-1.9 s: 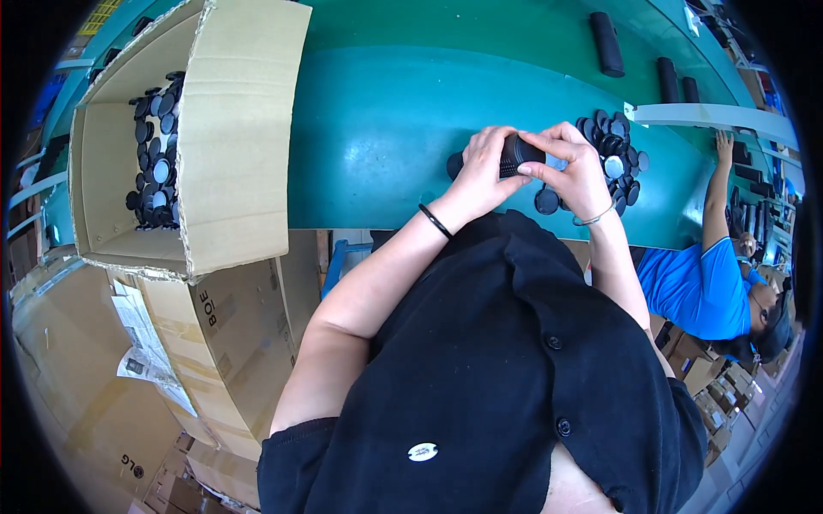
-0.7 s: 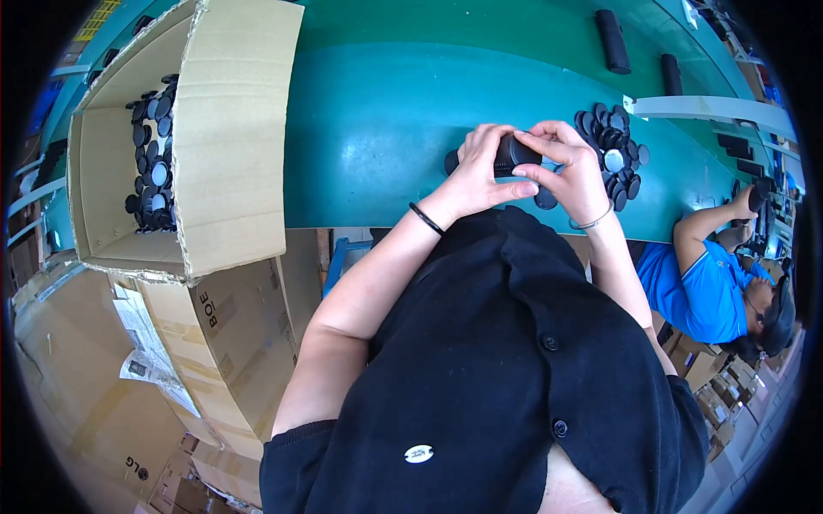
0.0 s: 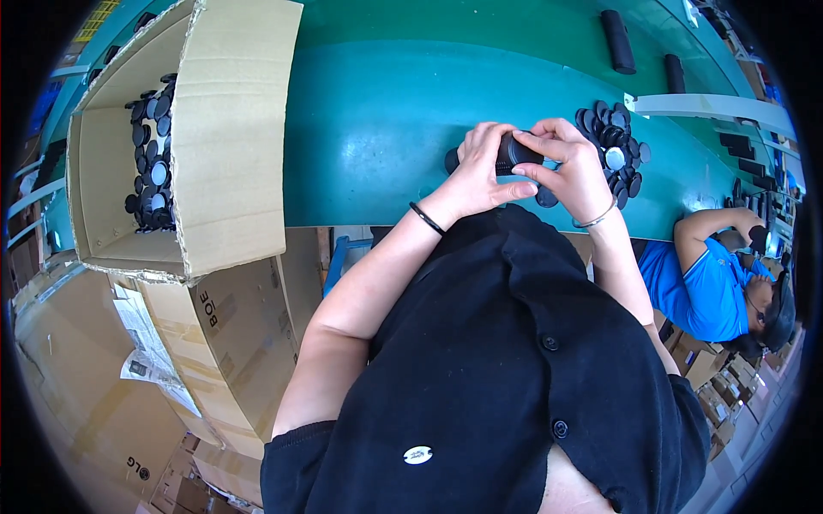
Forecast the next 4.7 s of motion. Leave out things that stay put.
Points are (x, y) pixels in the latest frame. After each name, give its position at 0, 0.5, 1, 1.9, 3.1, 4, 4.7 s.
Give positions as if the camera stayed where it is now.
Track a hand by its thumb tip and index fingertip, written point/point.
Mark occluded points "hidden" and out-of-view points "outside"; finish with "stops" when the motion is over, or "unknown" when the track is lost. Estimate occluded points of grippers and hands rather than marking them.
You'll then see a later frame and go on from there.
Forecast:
black cylindrical tube: (492, 155) (494, 156) (495, 162) (573, 23) (652, 48) stops
black round cap: (526, 150) (516, 154) (498, 165) hidden hidden hidden hidden
black cylindrical tube: hidden hidden outside outside (497, 158) (501, 147) (499, 149)
black round cap: hidden hidden hidden hidden (517, 129) (514, 140) (522, 147)
left hand: (537, 199)/(513, 128) (515, 161)/(503, 125) (506, 182)/(495, 126) outside (503, 176)/(504, 130) (507, 168)/(503, 118) (526, 174)/(515, 129)
right hand: (524, 173)/(519, 134) (522, 161)/(513, 132) (500, 151)/(483, 140) (580, 66)/(567, 42) (526, 154)/(514, 113) (512, 169)/(508, 122) (529, 175)/(515, 133)

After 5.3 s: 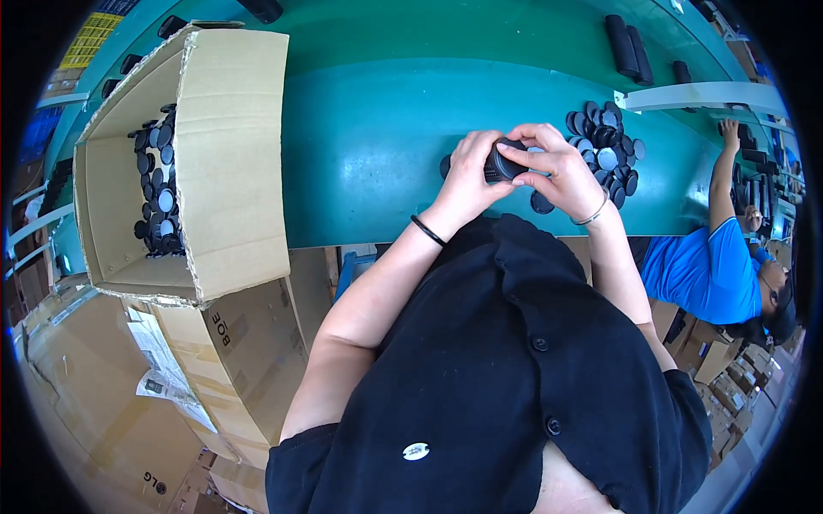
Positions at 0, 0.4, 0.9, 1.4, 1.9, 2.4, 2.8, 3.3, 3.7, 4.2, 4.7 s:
black cylindrical tube: (485, 163) (481, 165) (479, 166) (478, 163) (472, 167) (479, 170) (507, 157) (478, 91) outside outside (629, 42)
black round cap: (511, 158) (513, 159) (511, 162) (509, 162) (512, 160) (509, 168) (496, 167) (483, 164) (531, 98) hidden hidden
black cylindrical tube: (261, 8) (261, 8) (261, 8) (261, 8) (261, 8) (261, 8) (261, 8) (261, 8) (261, 8) outside (460, 123)
left hand: (517, 182)/(501, 137) (516, 184)/(503, 138) (523, 194)/(507, 140) (525, 199)/(501, 140) (526, 194)/(503, 140) (515, 178)/(499, 135) (508, 180)/(493, 125) (497, 180)/(493, 128) (481, 69)/(454, 23) outside (474, 141)/(454, 98)
right hand: (521, 184)/(501, 148) (525, 184)/(506, 147) (524, 186)/(503, 146) (523, 188)/(505, 149) (524, 185)/(505, 150) (522, 150)/(508, 132) (498, 153)/(483, 143) (487, 153)/(471, 149) (530, 78)/(515, 80) (573, 51)/(568, 36) (535, 177)/(529, 145)

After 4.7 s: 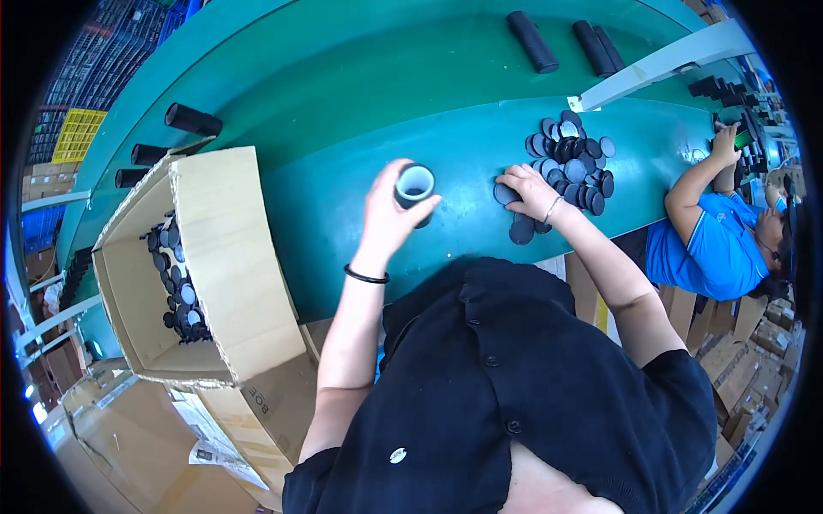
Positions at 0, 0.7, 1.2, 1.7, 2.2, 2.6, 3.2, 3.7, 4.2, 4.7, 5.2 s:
black cylindrical tube: (414, 194) (443, 213) (456, 217) (460, 220) (460, 221) (459, 223) stops
black round cap: (507, 193) (485, 191) (465, 211) (472, 216) stops
left hand: (435, 200)/(408, 165) (467, 227)/(444, 192) (480, 232)/(457, 189) (491, 235)/(458, 201) (490, 236)/(463, 197) (490, 236)/(466, 196) (492, 235)/(466, 196) (492, 239)/(467, 200) (491, 239)/(468, 201) (490, 241)/(467, 201) (489, 234)/(467, 201)
right hand: (511, 206)/(497, 179) (513, 196)/(473, 168) (482, 228)/(456, 201) (489, 236)/(468, 205) (488, 236)/(465, 210) (493, 233)/(464, 214) (497, 228)/(466, 215) (494, 234)/(465, 211) (495, 232)/(466, 215) (494, 229)/(461, 221) (497, 231)/(464, 214)

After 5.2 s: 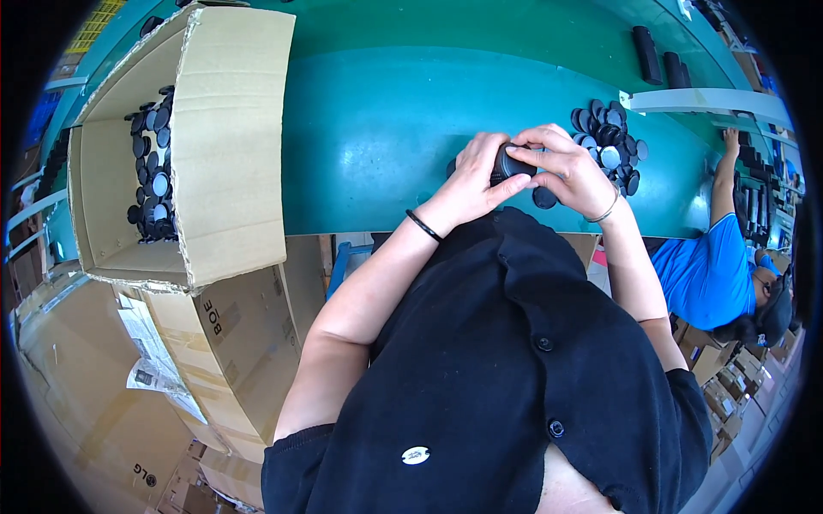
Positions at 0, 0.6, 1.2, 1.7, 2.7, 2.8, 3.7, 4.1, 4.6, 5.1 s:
black cylindrical tube: (491, 164) (503, 159) (500, 161) (492, 163) (494, 167) (497, 164) (517, 171) (530, 166) (524, 181) (538, 142)
black round cap: (519, 161) (560, 134) (515, 159) (517, 158) (516, 166) (518, 167) (502, 178) (504, 172) (519, 198) (510, 145)
left hand: (528, 183)/(511, 144) (527, 196)/(504, 140) (528, 192)/(503, 138) (526, 186)/(506, 139) (515, 171)/(508, 143) (516, 174)/(509, 144) (514, 182)/(502, 125) (510, 167)/(495, 117) (521, 223)/(519, 144) (524, 188)/(510, 111)
right hand: (537, 182)/(513, 151) (580, 155)/(544, 113) (530, 183)/(513, 147) (531, 181)/(510, 150) (525, 177)/(509, 148) (522, 169)/(507, 146) (497, 152)/(487, 159) (496, 146)/(484, 147) (510, 216)/(505, 168) (520, 143)/(505, 132)

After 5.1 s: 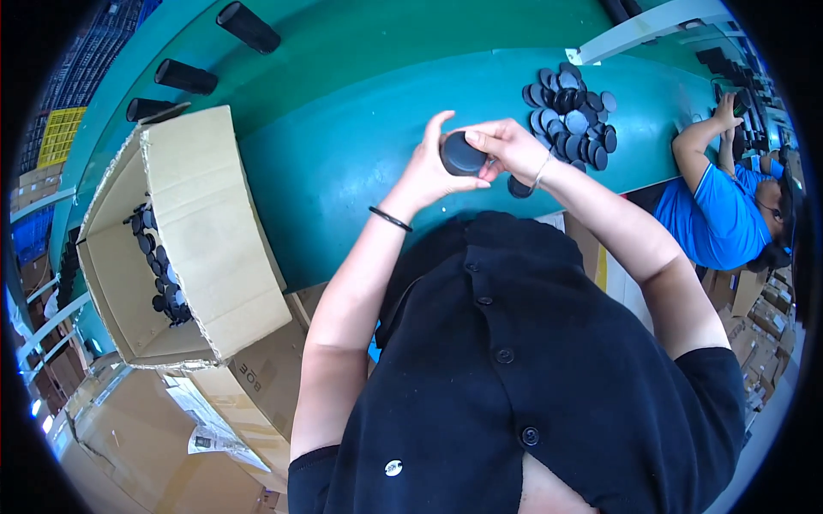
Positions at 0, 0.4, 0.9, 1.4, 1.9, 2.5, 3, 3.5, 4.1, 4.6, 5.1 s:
black cylindrical tube: (460, 157) (463, 155) (443, 88) outside outside stops
black round cap: (464, 152) (467, 155) (460, 125) hidden hidden hidden hidden hidden hidden hidden hidden
black cylindrical tube: (248, 27) (248, 27) (248, 27) (266, 31) (390, 114) (444, 170) stops
black round cap: hidden hidden hidden hidden (516, 143) (474, 130) (471, 149) (455, 155) (465, 158) stops
left hand: (490, 189)/(456, 117) (479, 195)/(451, 141) (467, 153)/(439, 105) (272, 26)/(241, 7) (404, 122)/(382, 77) (468, 187)/(459, 146) (467, 196)/(455, 150) (470, 182)/(444, 139) (479, 180)/(454, 140) stops
right hand: (471, 147)/(457, 140) (472, 126)/(474, 141) (449, 130)/(442, 106) (498, 36)/(489, 15) (521, 158)/(520, 130) (477, 147)/(477, 112) (486, 131)/(457, 132) (464, 176)/(447, 139) (476, 182)/(456, 149) stops

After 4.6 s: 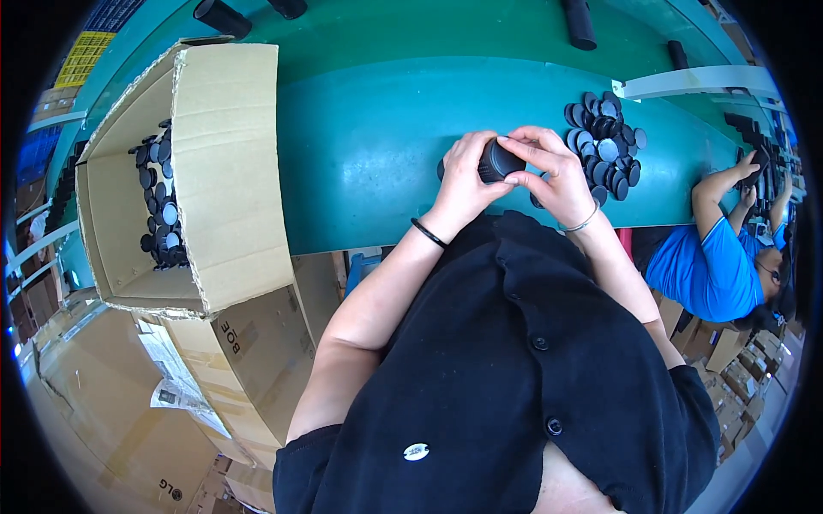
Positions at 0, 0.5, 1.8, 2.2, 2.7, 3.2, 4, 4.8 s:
black cylindrical tube: (484, 162) (483, 163) (481, 162) (480, 164) (481, 165) (481, 164) (480, 169) (496, 113)
black round cap: (508, 155) (509, 155) (508, 155) (508, 156) (510, 156) (507, 156) (501, 176) (517, 128)
left hand: (512, 179)/(498, 137) (514, 181)/(496, 140) (512, 180)/(497, 137) (513, 180)/(496, 138) (517, 181)/(498, 139) (516, 180)/(497, 138) (500, 177)/(486, 128) (492, 125)/(465, 65)
right hand: (512, 179)/(500, 144) (513, 179)/(501, 143) (512, 179)/(500, 143) (512, 181)/(500, 143) (515, 184)/(497, 146) (513, 184)/(495, 144) (498, 159)/(482, 154) (516, 126)/(493, 112)

